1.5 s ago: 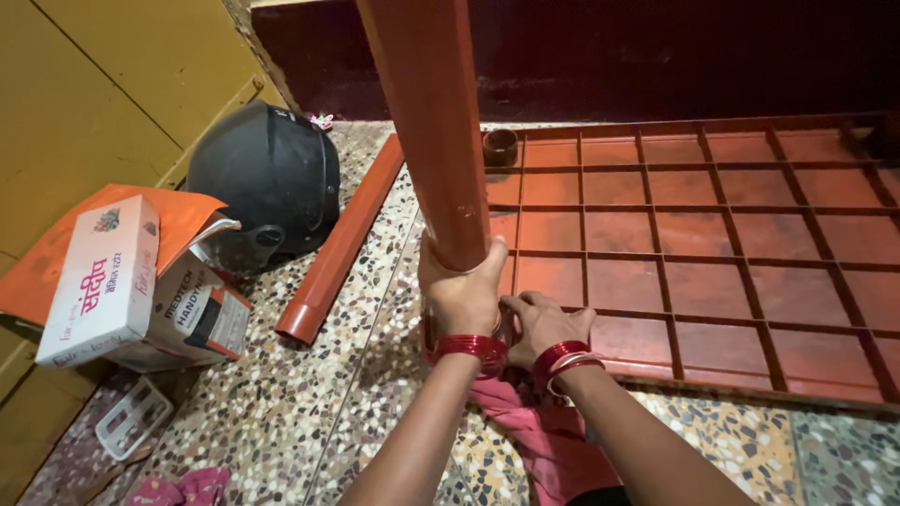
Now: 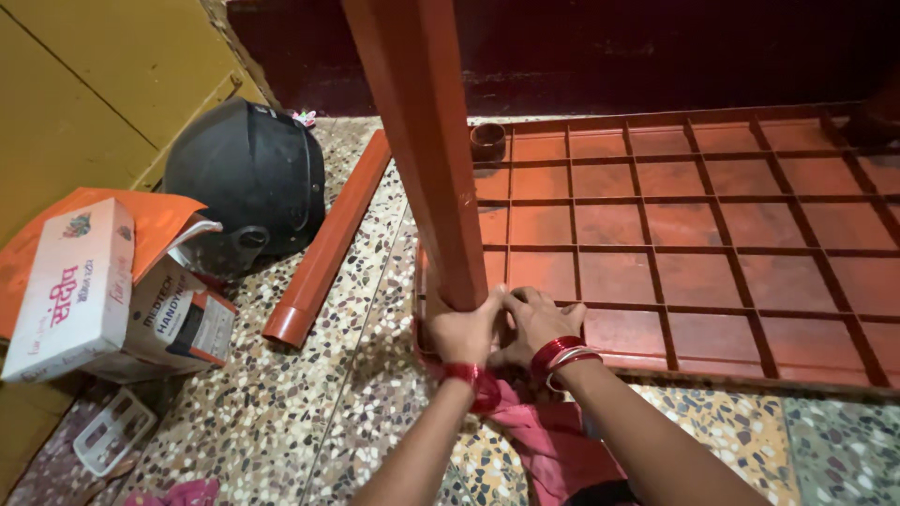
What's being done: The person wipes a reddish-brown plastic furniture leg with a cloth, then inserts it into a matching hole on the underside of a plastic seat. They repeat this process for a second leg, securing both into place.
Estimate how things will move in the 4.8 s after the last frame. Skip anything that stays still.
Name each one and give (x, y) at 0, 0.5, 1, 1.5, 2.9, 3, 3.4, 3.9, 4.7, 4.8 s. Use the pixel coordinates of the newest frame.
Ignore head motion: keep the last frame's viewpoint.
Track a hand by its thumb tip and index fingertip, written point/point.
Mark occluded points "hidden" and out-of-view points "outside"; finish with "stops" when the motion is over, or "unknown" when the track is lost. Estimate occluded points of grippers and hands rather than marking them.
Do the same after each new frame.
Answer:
left hand: (501, 295)/(476, 297) (489, 320)/(490, 294) (493, 276)/(490, 269) (502, 268)/(484, 246) (439, 316)/(419, 240) (454, 359)/(450, 298) (481, 332)/(448, 297) (466, 314)/(448, 287) (479, 321)/(480, 303) (481, 321)/(485, 298)
right hand: (492, 369)/(500, 297) (500, 379)/(493, 296) (497, 380)/(494, 299) (498, 376)/(498, 297) (440, 310)/(436, 260) (435, 306)/(432, 263) (436, 286)/(445, 249) (441, 301)/(452, 239) (498, 379)/(491, 291) (499, 378)/(491, 293)

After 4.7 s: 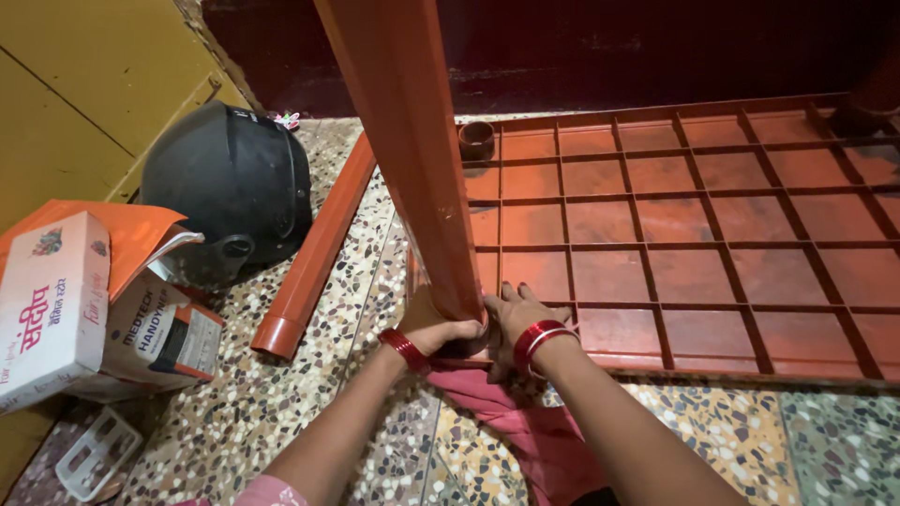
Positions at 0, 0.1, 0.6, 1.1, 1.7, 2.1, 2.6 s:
left hand: (475, 328)/(475, 309) (477, 328)/(480, 303) (494, 331)/(478, 312) (487, 338)/(479, 326) (491, 289)/(489, 287) (484, 291)/(461, 251) (484, 282)/(487, 285)

